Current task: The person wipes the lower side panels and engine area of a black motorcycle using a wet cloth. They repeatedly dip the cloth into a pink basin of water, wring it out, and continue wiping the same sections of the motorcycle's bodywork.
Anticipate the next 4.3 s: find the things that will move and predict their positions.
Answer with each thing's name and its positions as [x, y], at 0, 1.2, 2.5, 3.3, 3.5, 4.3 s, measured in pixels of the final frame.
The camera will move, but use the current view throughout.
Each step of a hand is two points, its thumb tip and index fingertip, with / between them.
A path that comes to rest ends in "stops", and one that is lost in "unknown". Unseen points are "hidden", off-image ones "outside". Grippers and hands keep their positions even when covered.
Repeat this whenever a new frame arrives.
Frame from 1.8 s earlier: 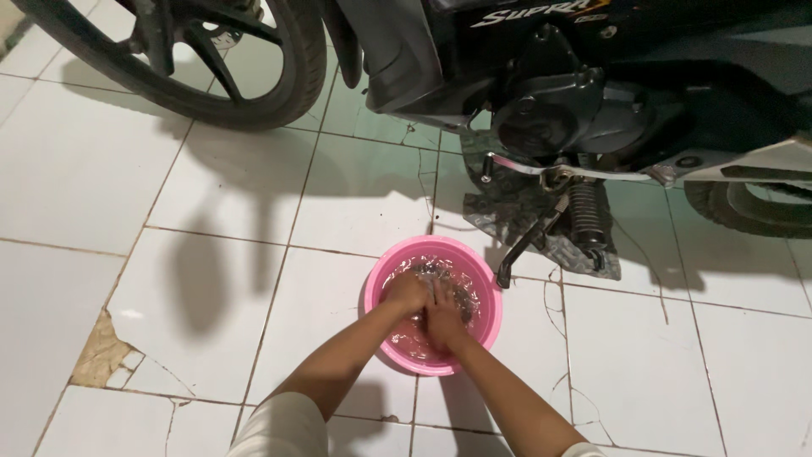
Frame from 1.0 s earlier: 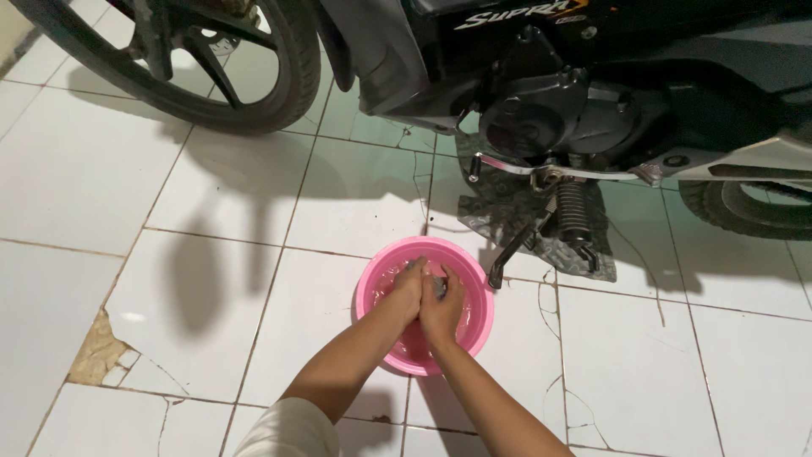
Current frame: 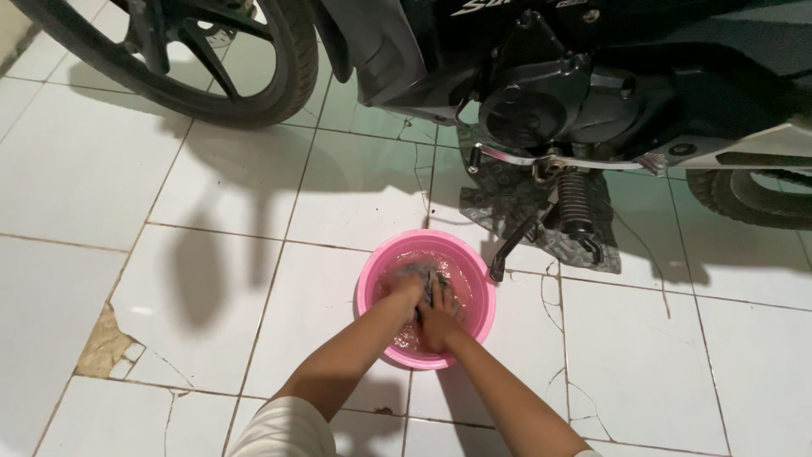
grey wet cloth: [425, 282] [429, 280] [424, 284] [441, 251] stops
left hand: [426, 280]/[409, 284] [439, 311]/[444, 291] [423, 308]/[415, 258] [412, 258]/[433, 221] [410, 252]/[430, 235] [421, 247]/[439, 245]
right hand: [423, 331]/[417, 291] [444, 245]/[433, 260] [420, 288]/[429, 289] [431, 257]/[447, 238] [442, 272]/[445, 224] [439, 225]/[442, 224]

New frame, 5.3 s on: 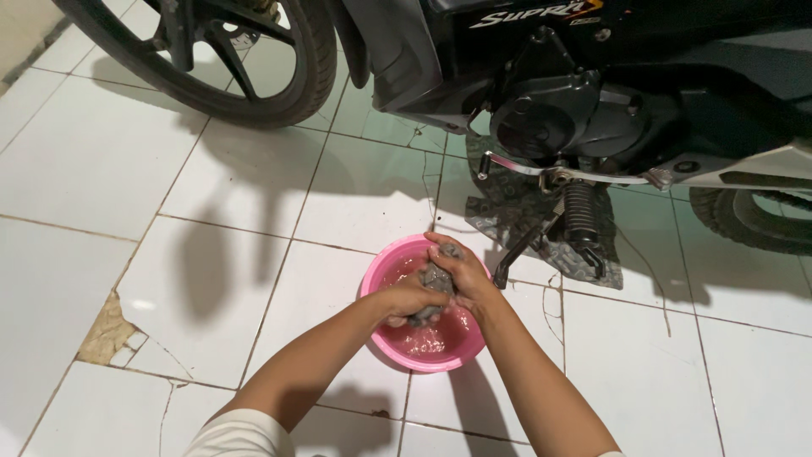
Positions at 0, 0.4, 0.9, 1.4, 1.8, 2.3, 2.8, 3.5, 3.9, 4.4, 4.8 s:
grey wet cloth: [435, 282] [432, 286] [434, 282] [447, 272] [438, 281] [434, 297] [446, 238] [541, 163] [582, 72] [630, 53] [620, 37]
left hand: [447, 301]/[443, 290] [447, 305]/[445, 305] [443, 305]/[446, 297] [458, 295]/[450, 296] [442, 295]/[434, 289] [432, 315]/[428, 310] [439, 267]/[434, 217] [459, 141]/[471, 116] outside outside [540, 53]/[534, 67]
right hand: [432, 248]/[426, 238] [437, 229]/[431, 264] [445, 239]/[426, 245] [449, 211]/[441, 236] [451, 224]/[442, 248] [448, 261]/[440, 270] [468, 233]/[459, 228] [623, 92]/[609, 81] [629, 90]/[614, 44] [687, 20]/[648, 52] outside

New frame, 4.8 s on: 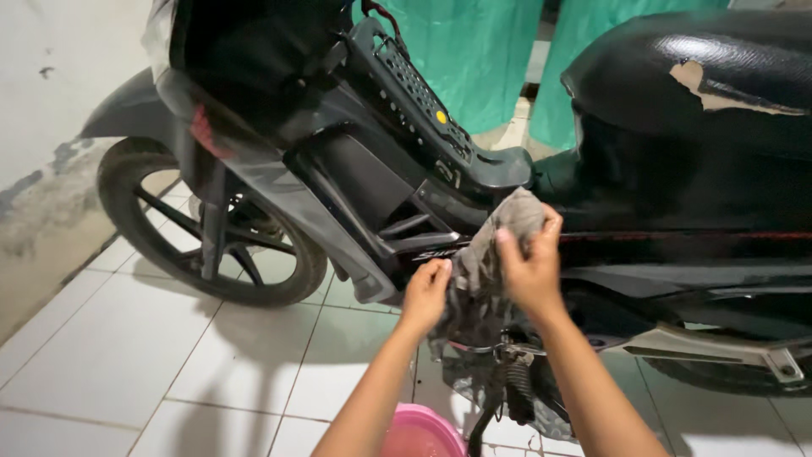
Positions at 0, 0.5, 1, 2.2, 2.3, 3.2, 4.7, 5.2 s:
grey wet cloth: [485, 267] [431, 234] [436, 258] [435, 226] [445, 234] [416, 220] [401, 214] [397, 203]
left hand: [448, 264]/[450, 268] [411, 268]/[410, 264] [434, 272]/[429, 257] [425, 276]/[425, 266] [431, 279]/[431, 269] [418, 267]/[417, 254] [419, 262]/[410, 241] [411, 264]/[402, 248]
right hand: [504, 232]/[511, 213] [400, 214]/[425, 194] [419, 190]/[437, 195] [400, 230]/[434, 210] [412, 241]/[450, 215] [390, 217]/[413, 174] [387, 179]/[386, 140] [377, 211]/[373, 170]

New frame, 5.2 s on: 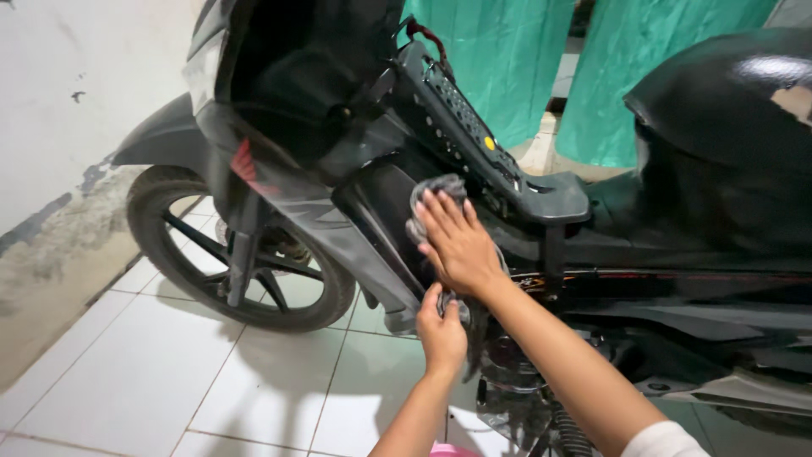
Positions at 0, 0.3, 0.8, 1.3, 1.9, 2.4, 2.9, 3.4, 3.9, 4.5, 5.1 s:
grey wet cloth: [438, 235] [418, 221] [433, 241] [423, 252] [413, 211] [376, 186] [365, 194] [393, 235] [400, 243] [415, 228] [386, 220]
left hand: [452, 300]/[441, 282] [444, 295]/[438, 281] [442, 289]/[431, 272] [439, 289]/[426, 266] [438, 286]/[426, 269] [427, 282]/[423, 268] [421, 284]/[418, 261] [433, 295]/[429, 278] [424, 289]/[417, 263] [413, 285]/[408, 264] [413, 281]/[410, 263]
right hand: [418, 246]/[415, 202] [399, 234]/[389, 194] [397, 225]/[374, 209] [381, 215]/[372, 200] [424, 183]/[412, 145] [384, 190]/[372, 161] [382, 201]/[370, 187] [395, 229]/[389, 221] [382, 216]/[389, 210] [411, 214]/[420, 183] [393, 224]/[386, 204]

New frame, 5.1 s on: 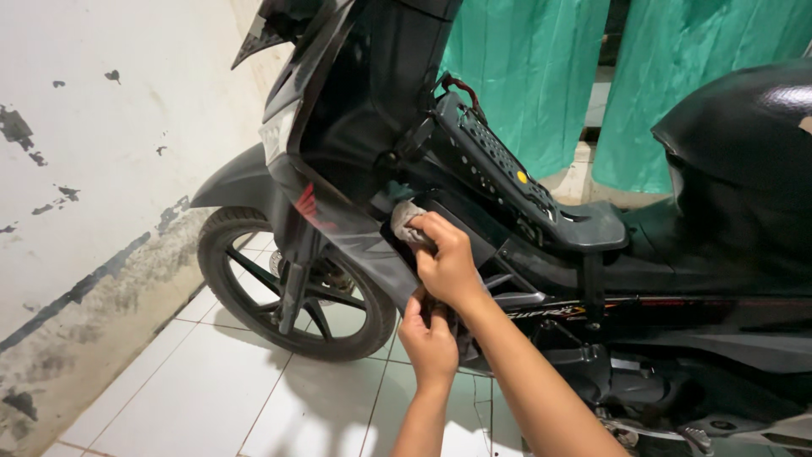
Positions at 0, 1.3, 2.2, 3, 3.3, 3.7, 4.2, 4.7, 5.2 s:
grey wet cloth: [414, 241] [442, 291] [478, 288] [461, 293] [502, 316] [503, 311] [480, 308] [500, 331] [409, 275]
left hand: [439, 299]/[436, 282] [448, 316]/[445, 298] [474, 313]/[462, 280] [457, 307]/[441, 275] [493, 328]/[484, 296] [494, 329]/[487, 296] [468, 307]/[456, 282] [489, 336]/[480, 311] [415, 323]/[396, 305]
right hand: [420, 246]/[413, 227] [448, 273]/[429, 256] [479, 239]/[494, 211] [455, 236]/[476, 198] [498, 277]/[532, 239] [515, 254]/[522, 230] [450, 228]/[482, 202] [510, 321]/[499, 283] [393, 257]/[399, 220]

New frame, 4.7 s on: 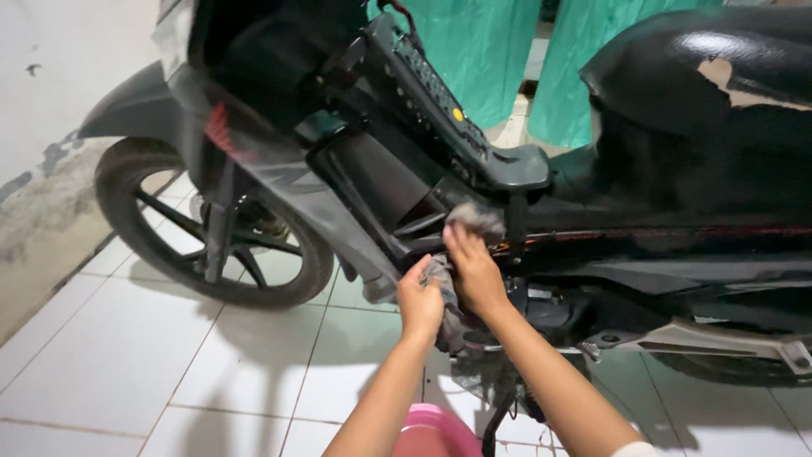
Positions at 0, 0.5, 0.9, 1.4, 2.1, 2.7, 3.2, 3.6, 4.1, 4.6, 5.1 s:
grey wet cloth: [448, 273] [357, 217] [372, 258] [346, 245] [353, 254] [317, 213] [357, 237] [306, 210] [363, 261] [438, 284] [452, 267]
left hand: [437, 277]/[430, 255] [365, 266]/[346, 249] [350, 262]/[337, 252] [303, 237]/[300, 218] [368, 280]/[369, 246] [310, 221]/[287, 187] [343, 243]/[326, 215] [293, 222]/[285, 177] [349, 272]/[336, 247] [448, 309]/[408, 279] [425, 246]/[430, 243]
right hand: [457, 263]/[447, 228] [340, 198]/[345, 160] [379, 245]/[378, 202] [357, 246]/[373, 202] [367, 276]/[371, 241] [330, 223]/[334, 184] [365, 243]/[374, 200] [319, 213]/[333, 166] [372, 270]/[380, 234] [447, 303]/[443, 255] [470, 278]/[474, 264]

